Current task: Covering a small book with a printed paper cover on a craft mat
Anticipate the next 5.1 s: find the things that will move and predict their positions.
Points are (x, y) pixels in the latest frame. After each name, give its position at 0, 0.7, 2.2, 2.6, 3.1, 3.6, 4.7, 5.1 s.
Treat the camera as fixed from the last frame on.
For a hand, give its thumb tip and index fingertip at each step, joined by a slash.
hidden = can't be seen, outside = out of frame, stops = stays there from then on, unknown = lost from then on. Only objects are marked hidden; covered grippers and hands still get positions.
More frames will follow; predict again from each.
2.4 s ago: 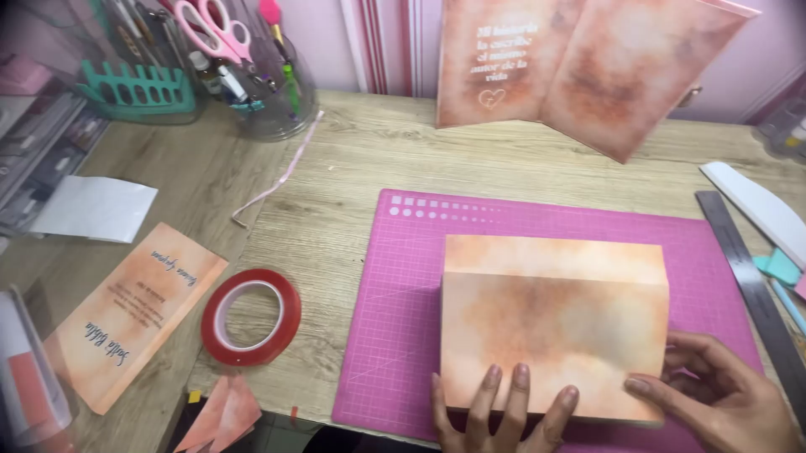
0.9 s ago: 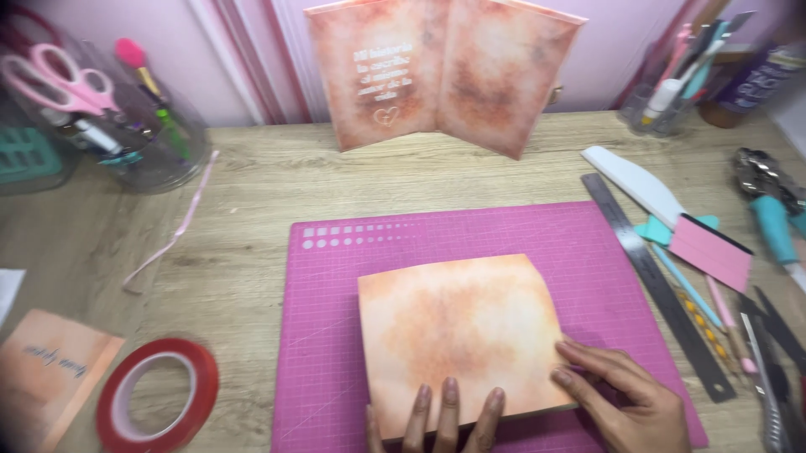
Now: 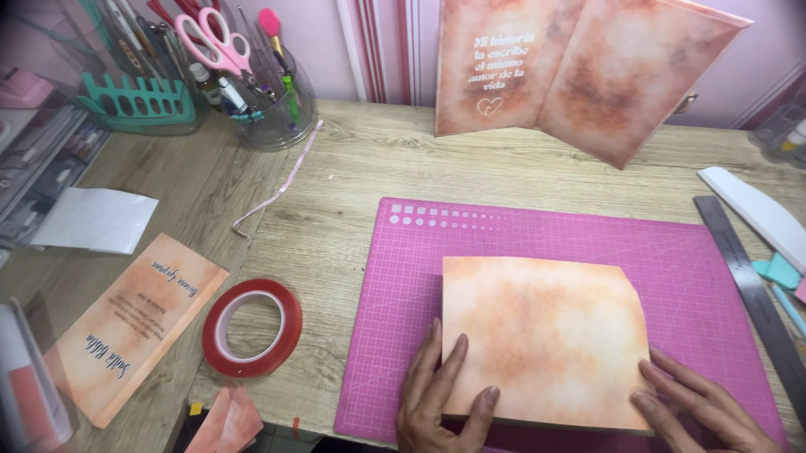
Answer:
thick book with peach marbled paper cover: (544, 342) (546, 344) (544, 343) (544, 345) (542, 341) (542, 341) (542, 359) (545, 358)
left hand: (494, 389)/(464, 341) (471, 390)/(466, 347) (528, 426)/(539, 391) (511, 401)/(536, 391) (522, 402)/(528, 371) (527, 403)/(534, 381) (476, 412)/(486, 368) (473, 327)/(525, 299)
right hand: (636, 397)/(641, 364) (636, 400)/(641, 367) (543, 414)/(528, 352) (525, 389)/(510, 332) (523, 380)/(507, 331) (520, 388)/(502, 332) (518, 404)/(487, 345) (514, 399)/(493, 340)

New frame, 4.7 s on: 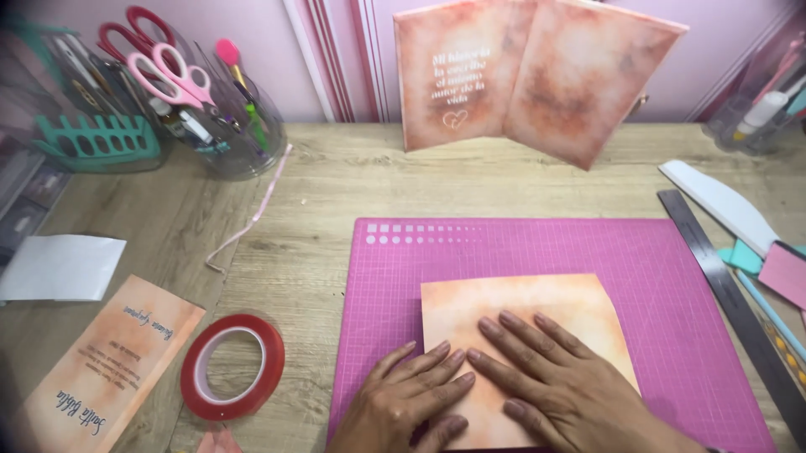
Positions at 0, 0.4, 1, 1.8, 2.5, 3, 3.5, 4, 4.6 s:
left hand: (465, 421)/(471, 376) (456, 335)/(503, 302) (438, 329)/(453, 305) (413, 345)/(454, 311) (518, 285)/(545, 256) (452, 311)/(449, 240) (452, 313)/(443, 287) (444, 321)/(450, 307) (466, 349)/(482, 309)

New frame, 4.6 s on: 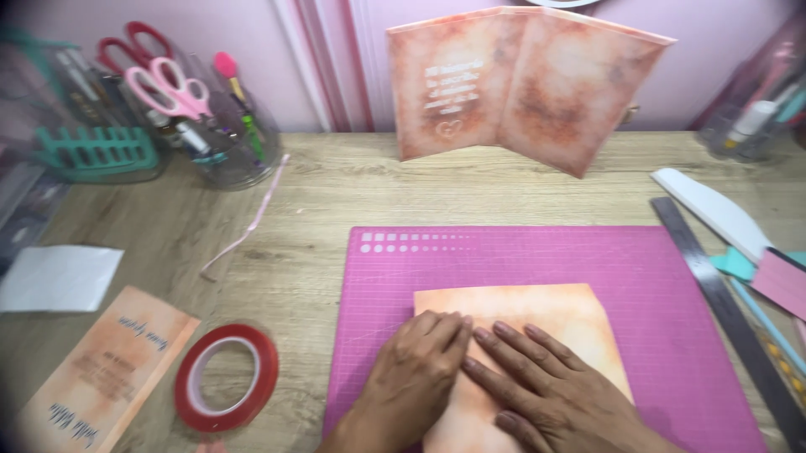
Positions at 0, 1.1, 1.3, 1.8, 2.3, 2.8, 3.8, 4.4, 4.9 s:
left hand: (457, 359)/(473, 318) (494, 367)/(483, 313) (492, 366)/(481, 315) (522, 382)/(492, 316) outside/(553, 358) (551, 437)/(571, 403) (524, 400)/(550, 364) (539, 433)/(568, 392) (542, 436)/(569, 390)
right hand: (494, 417)/(468, 359) (519, 393)/(502, 323) (549, 388)/(543, 316) (527, 377)/(518, 317) (576, 372)/(564, 312) (575, 367)/(560, 307) (467, 344)/(415, 311) (439, 312)/(434, 306) (427, 313)/(428, 311)

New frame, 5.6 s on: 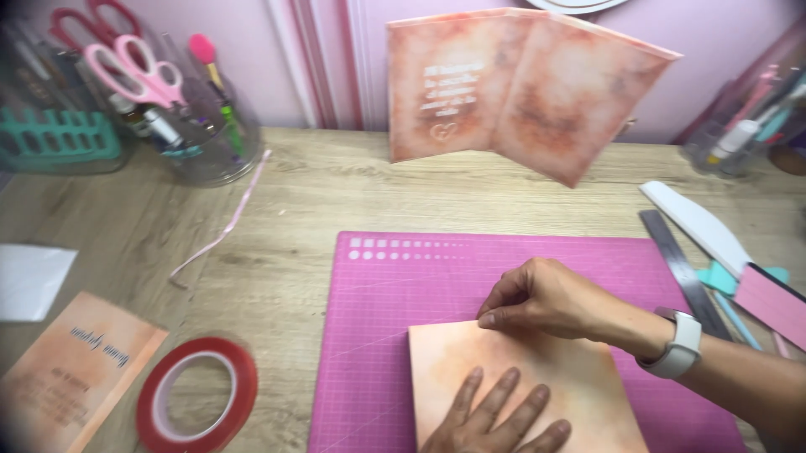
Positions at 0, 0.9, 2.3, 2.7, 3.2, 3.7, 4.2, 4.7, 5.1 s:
left hand: outside/(563, 422) outside/(564, 419) outside/(558, 430) outside/(566, 426) (537, 452)/(567, 430) (540, 450)/(569, 430) outside/(562, 434) outside/(745, 446) (492, 351)/(483, 334)
right hand: (482, 324)/(479, 323) (575, 317)/(571, 314) (428, 338)/(416, 330) (566, 330)/(550, 317) outside/(552, 397) (543, 395)/(502, 352) (559, 387)/(521, 338) outside/(546, 425) outside

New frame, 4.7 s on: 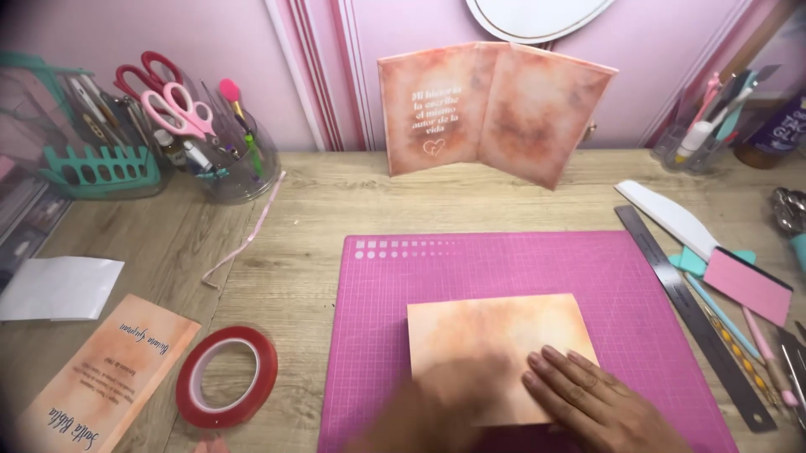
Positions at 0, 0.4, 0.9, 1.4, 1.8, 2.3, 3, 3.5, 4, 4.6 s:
thick book with peach marbled paper cover: (504, 362) (509, 352) (510, 358) (523, 325) (531, 286) (546, 293) (560, 275) (536, 321) (530, 325) (534, 354)
left hand: (715, 421)/(711, 391) (481, 316)/(475, 306) (504, 341)/(497, 332) (512, 312)/(488, 288) (522, 285)/(485, 278) (519, 225)/(498, 202) (522, 311)/(478, 288) (500, 368)/(469, 327) (503, 373)/(480, 336) (501, 378)/(504, 332)
right hand: (555, 421)/(527, 371) (556, 437)/(518, 389) (576, 421)/(536, 383) (632, 297)/(532, 274) (545, 262)/(545, 239) (569, 270)/(566, 229) (620, 265)/(584, 236) (580, 337)/(590, 288) (508, 411)/(503, 345) (560, 355)/(542, 307)

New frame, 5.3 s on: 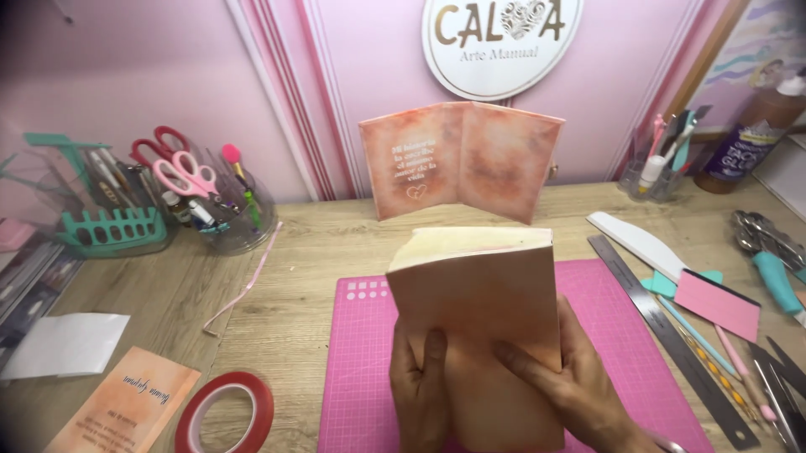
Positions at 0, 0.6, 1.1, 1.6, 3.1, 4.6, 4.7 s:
thick book with peach marbled paper cover: (481, 342) (467, 318) (510, 368) (489, 349) (495, 360) (502, 352) (500, 352)
left hand: (433, 330)/(421, 296) (391, 289)/(413, 305) (448, 308)/(460, 316) (431, 297)/(452, 302) (424, 277)/(469, 278) (430, 276)/(453, 324) (433, 275)/(459, 320)
right hand: (502, 348)/(513, 297) (458, 389)/(476, 367) (560, 425)/(502, 425) (530, 322)/(491, 340) (460, 286)/(465, 273) (553, 419)/(554, 399) (554, 433)/(544, 412)

